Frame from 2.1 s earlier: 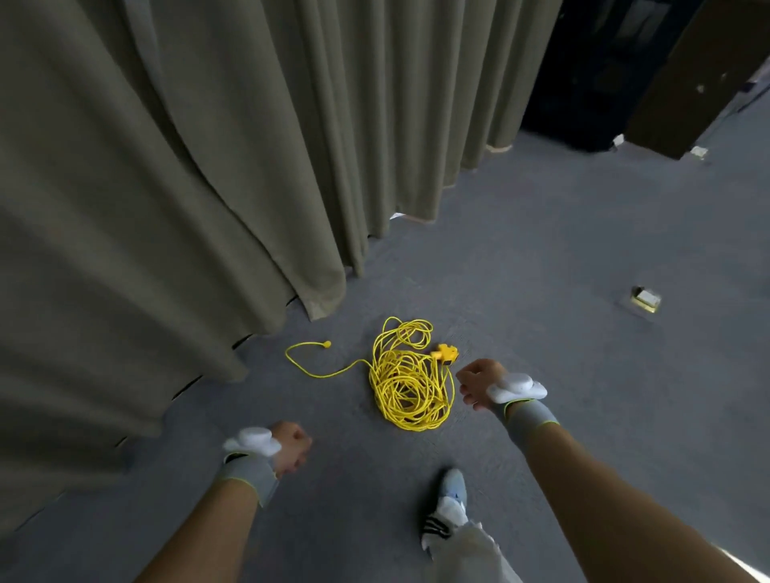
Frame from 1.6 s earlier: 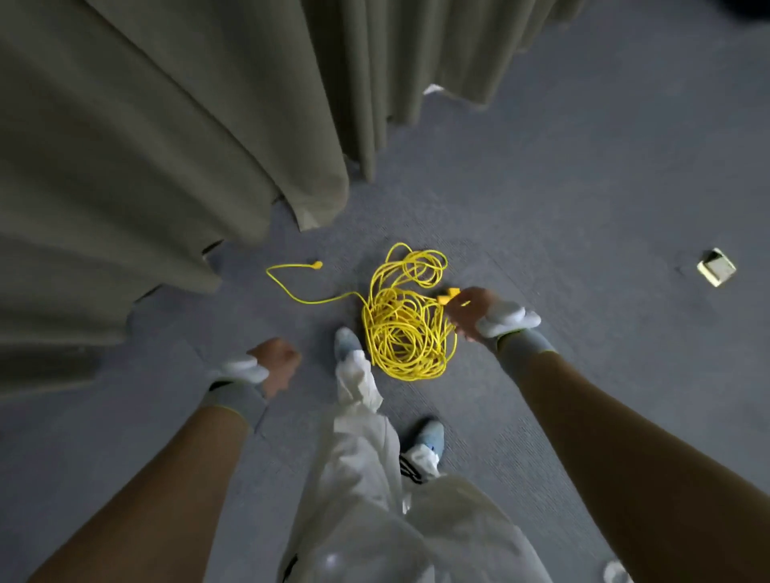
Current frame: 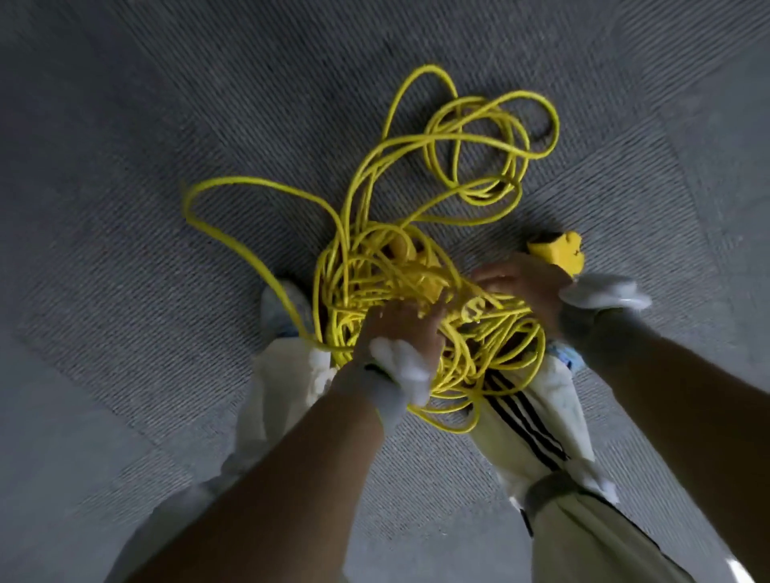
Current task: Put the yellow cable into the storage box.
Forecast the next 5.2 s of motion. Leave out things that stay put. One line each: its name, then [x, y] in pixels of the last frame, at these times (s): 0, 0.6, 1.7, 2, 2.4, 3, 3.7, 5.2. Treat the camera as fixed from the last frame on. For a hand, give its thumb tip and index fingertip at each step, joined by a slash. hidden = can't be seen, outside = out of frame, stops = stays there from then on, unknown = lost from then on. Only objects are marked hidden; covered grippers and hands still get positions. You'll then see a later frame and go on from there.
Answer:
yellow extension cable: [415, 288] [400, 299] [416, 325] [430, 327] [411, 291] hidden hidden hidden
left hand: [438, 334]/[441, 297] [322, 292]/[289, 308] [380, 314]/[359, 301] [401, 287]/[387, 279] [340, 196]/[327, 149] unknown
right hand: [493, 270]/[475, 278] [421, 284]/[460, 271] [437, 323]/[448, 337] [470, 313]/[484, 330] [506, 257]/[549, 289] unknown

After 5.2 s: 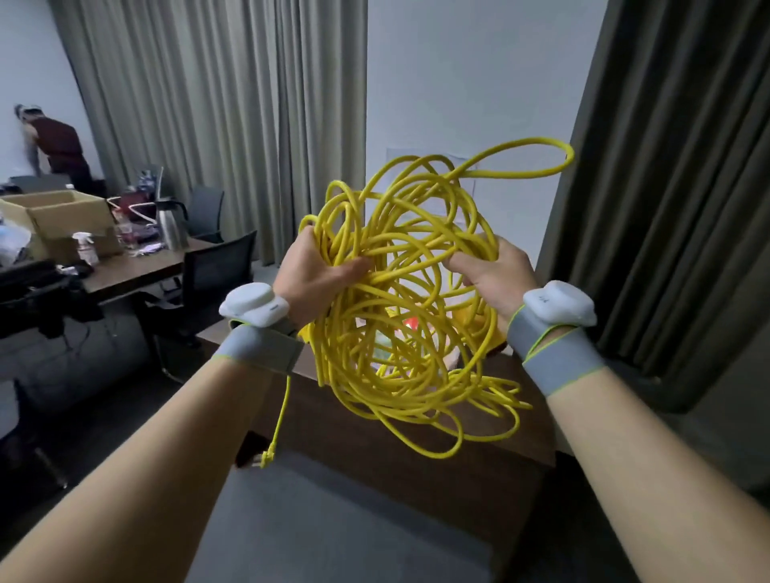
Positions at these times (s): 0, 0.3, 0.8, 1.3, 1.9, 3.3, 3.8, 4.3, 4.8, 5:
yellow extension cable: [403, 301] [399, 233] [413, 151] [427, 176] [438, 202] [407, 305] [403, 308] [403, 309] [407, 296] [419, 299]
left hand: [376, 260]/[344, 240] [380, 182]/[352, 166] [396, 111]/[378, 102] [415, 135]/[397, 130] [426, 170]/[409, 164] [383, 292]/[367, 292] [354, 270]/[345, 286] [362, 295]/[363, 301] [398, 255]/[391, 266] [411, 264]/[408, 271]
right hand: [443, 256]/[458, 257] [435, 184]/[446, 181] [437, 108]/[443, 105] [453, 134]/[459, 132] [457, 166]/[465, 163] [421, 304]/[449, 296] [420, 317]/[445, 301] [420, 321]/[446, 301] [423, 320]/[451, 309] [437, 314]/[457, 303]

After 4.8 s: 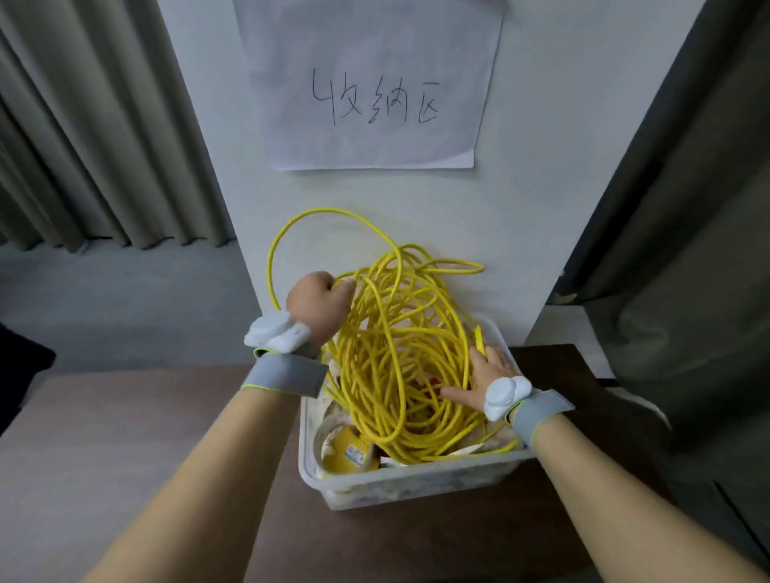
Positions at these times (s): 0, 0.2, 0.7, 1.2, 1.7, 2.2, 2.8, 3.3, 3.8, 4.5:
yellow extension cable: [397, 355] [428, 359] [412, 361] [417, 357] [404, 365] [415, 414] [435, 439] [431, 439] [414, 424] [398, 376]
clear plastic storage box: [411, 423] [411, 423] [411, 423] [411, 423] [421, 430] [417, 461] [441, 477] [442, 467] [437, 462] [408, 425]
left hand: [352, 277]/[342, 305] [395, 293]/[399, 315] [373, 375]/[334, 369] [351, 328]/[316, 338] [353, 285]/[323, 284] [364, 342]/[350, 334] [354, 390]/[337, 378] [363, 396]/[332, 369] [355, 408]/[303, 388] [346, 343]/[310, 322]
right hand: [440, 388]/[469, 337] [467, 373]/[483, 327] [457, 361]/[468, 333] [441, 269]/[468, 273] [414, 264]/[416, 278] [437, 334]/[435, 322] [462, 285]/[447, 300] [391, 439]/[391, 392] [386, 425]/[388, 382] [393, 360]/[395, 335]

